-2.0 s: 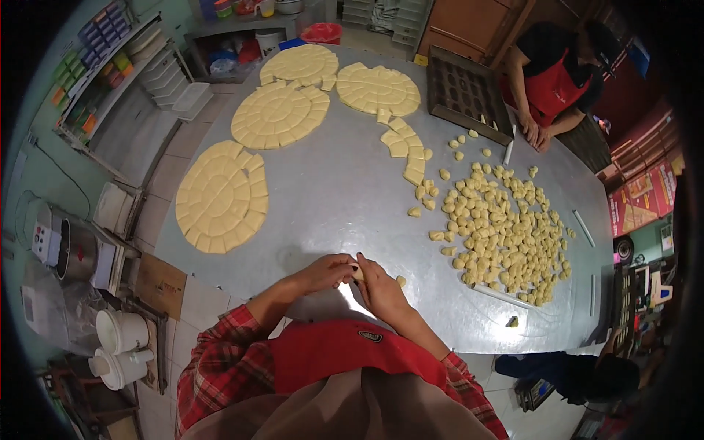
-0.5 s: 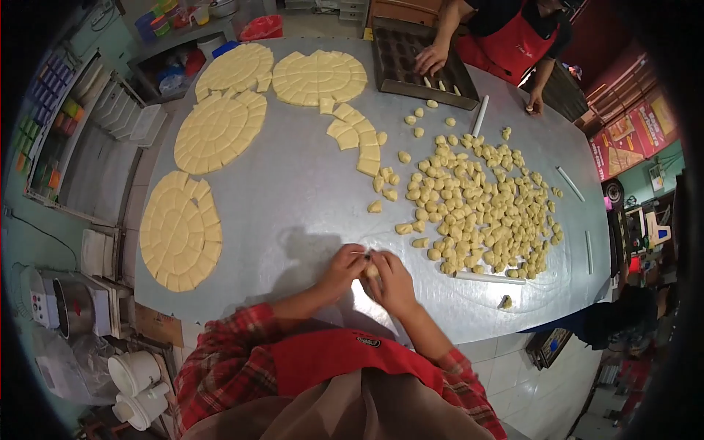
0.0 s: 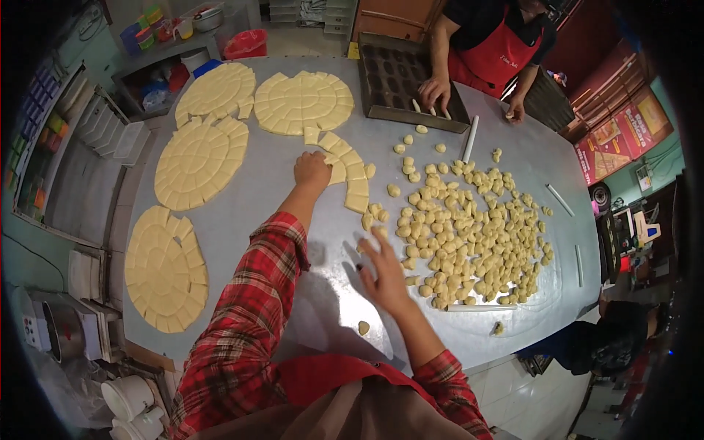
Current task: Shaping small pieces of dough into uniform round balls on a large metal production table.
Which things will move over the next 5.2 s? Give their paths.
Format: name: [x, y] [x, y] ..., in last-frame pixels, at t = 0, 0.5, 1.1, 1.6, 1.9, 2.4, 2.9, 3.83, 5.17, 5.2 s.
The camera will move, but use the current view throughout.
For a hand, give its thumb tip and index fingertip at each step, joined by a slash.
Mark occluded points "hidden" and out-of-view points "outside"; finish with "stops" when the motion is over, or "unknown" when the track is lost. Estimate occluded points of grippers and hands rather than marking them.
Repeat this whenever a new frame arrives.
flat dough chunk: [333, 168] [299, 261] [293, 334] [316, 324] [316, 324] [316, 324] [322, 322] hidden hidden hidden
left hand: [324, 163]/[315, 155] [298, 264]/[304, 257] [297, 331]/[302, 330] [282, 319]/[289, 309] [285, 305]/[283, 284] [290, 319]/[287, 303] [313, 325]/[313, 312] [301, 330]/[306, 312] [318, 137]/[306, 135] [314, 134]/[303, 133]
right hand: [364, 269]/[361, 240] [347, 305]/[346, 282] [307, 351]/[301, 329] [367, 366]/[363, 357] [385, 346]/[386, 324] [383, 354]/[383, 340] [372, 290]/[372, 266] [407, 355]/[406, 338] [391, 324]/[392, 306] [390, 323]/[390, 306]

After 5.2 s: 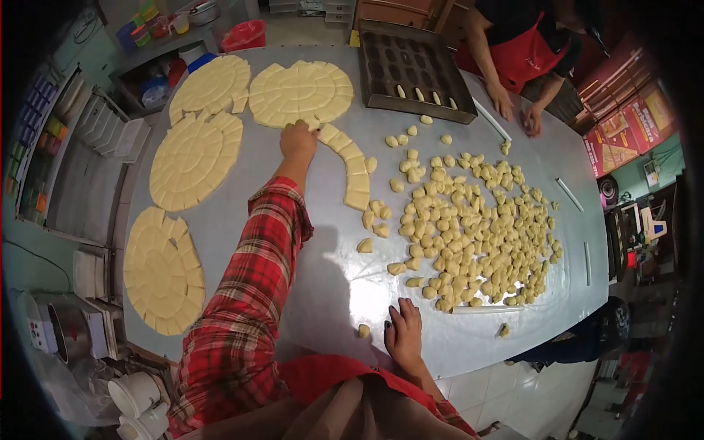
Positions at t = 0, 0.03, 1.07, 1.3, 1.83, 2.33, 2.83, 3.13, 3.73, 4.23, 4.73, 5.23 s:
small square dough piece: [311, 124] [308, 122] [353, 385] hidden hidden hidden hidden hidden hidden hidden hidden hidden
cut dough piece: [356, 199] [356, 199] [356, 199] [356, 199] [356, 199] [352, 198] [312, 229] [357, 326] [372, 362] hidden hidden hidden
left hand: [315, 127]/[302, 125] [310, 124]/[299, 123] [344, 354]/[346, 354] [303, 342]/[303, 326] [309, 331]/[305, 315] [357, 187]/[341, 181] [311, 228]/[312, 222] [357, 324]/[363, 321] [363, 351]/[363, 358] [326, 303]/[317, 282] [330, 310]/[335, 299] [360, 183]/[340, 174]
right hand: [392, 324]/[393, 306] [391, 324]/[391, 306] [369, 366]/[370, 361] [437, 346]/[436, 338] [423, 347]/[422, 334] [457, 275]/[461, 250] [402, 335]/[394, 321] [387, 346]/[377, 334] [386, 374]/[387, 369] [386, 340]/[386, 317] [419, 333]/[415, 325] [410, 310]/[403, 296]

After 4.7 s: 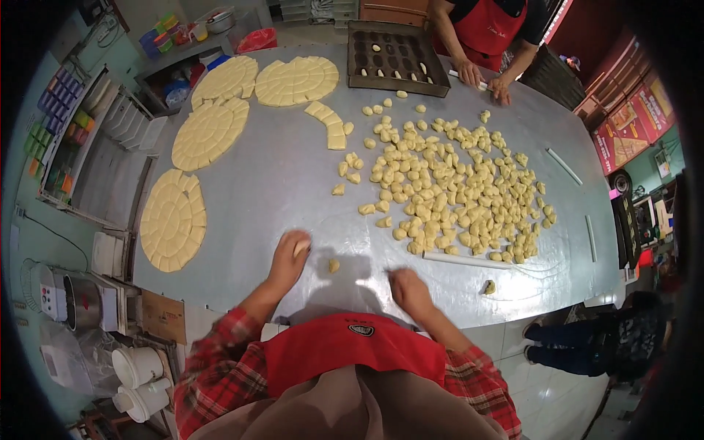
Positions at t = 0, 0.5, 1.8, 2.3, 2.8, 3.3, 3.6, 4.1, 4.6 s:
cut dough piece: [336, 130] [336, 130] [336, 130] [336, 130] [336, 131] [319, 156] [328, 250] hidden hidden
left hand: [308, 246]/[312, 235] [347, 148]/[331, 143] [291, 278]/[291, 261] [278, 258]/[276, 248] [344, 151]/[333, 148] [320, 163]/[325, 160] [334, 255]/[340, 256] [299, 273]/[303, 261] [296, 253]/[296, 236]
right hand: [396, 282]/[392, 273] [383, 252]/[374, 235] [405, 305]/[401, 289] [398, 300]/[397, 284] [406, 247]/[403, 231] [395, 273]/[386, 258] [346, 268]/[336, 244] [376, 309]/[370, 303] [385, 285]/[383, 263]

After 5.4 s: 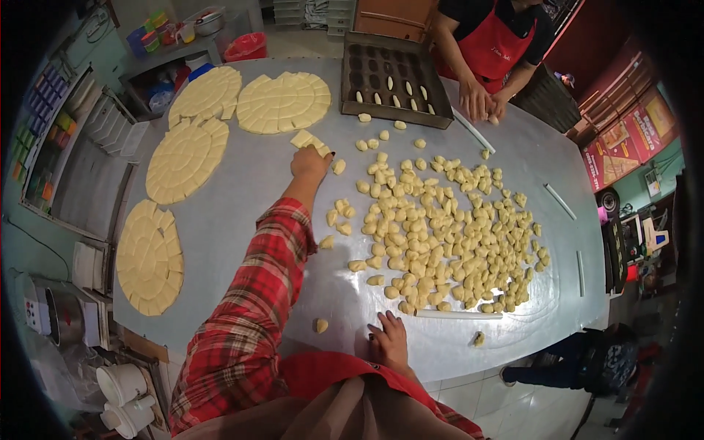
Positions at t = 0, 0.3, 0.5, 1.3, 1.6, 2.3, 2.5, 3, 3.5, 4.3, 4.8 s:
cut dough piece: [320, 150] [308, 182] [306, 241] [269, 326] hidden hidden hidden hidden hidden hidden hidden
cut dough piece: [304, 140] [304, 140] [304, 140] [304, 140] [304, 140] [304, 140] [305, 134] [299, 144] [368, 325] [388, 334] [388, 334]
small torn dough piece: hidden hidden hidden hidden hidden hidden hidden hidden [293, 319] [323, 372] hidden
left hand: [326, 156]/[313, 156] [307, 178]/[304, 172] [313, 247]/[317, 232] [278, 326]/[285, 318] [301, 311]/[300, 289] [339, 190]/[342, 177] [312, 142]/[319, 133] [294, 156]/[296, 147] [298, 328]/[303, 313] [329, 378]/[330, 378] [269, 333]/[265, 316]
right hand: [377, 335]/[372, 326] [379, 334]/[372, 323] [371, 330]/[364, 319] [374, 369]/[370, 360] [362, 352]/[358, 330] [384, 276]/[381, 254] [368, 325]/[364, 314] [371, 332]/[365, 320] [369, 316]/[364, 305] [333, 384]/[328, 372] [370, 361]/[363, 351]

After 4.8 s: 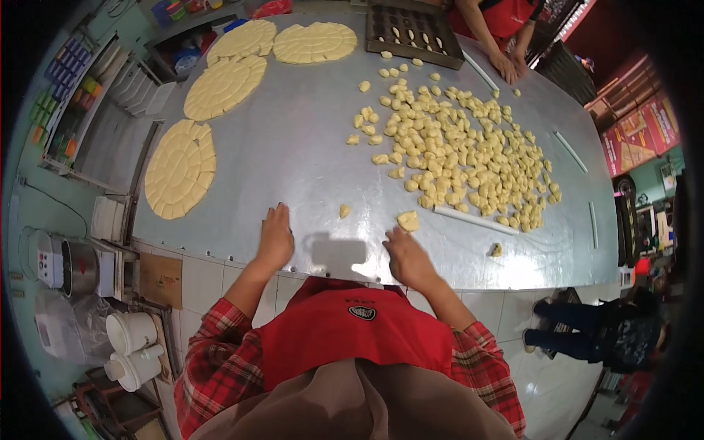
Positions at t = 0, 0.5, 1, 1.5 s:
left hand: [290, 225]/[288, 207] [292, 227]/[291, 210] [405, 220]/[402, 203] [329, 240]/[335, 236]
right hand: [388, 259]/[382, 245] [387, 265]/[382, 248] [440, 189]/[437, 169] [332, 253]/[307, 235]

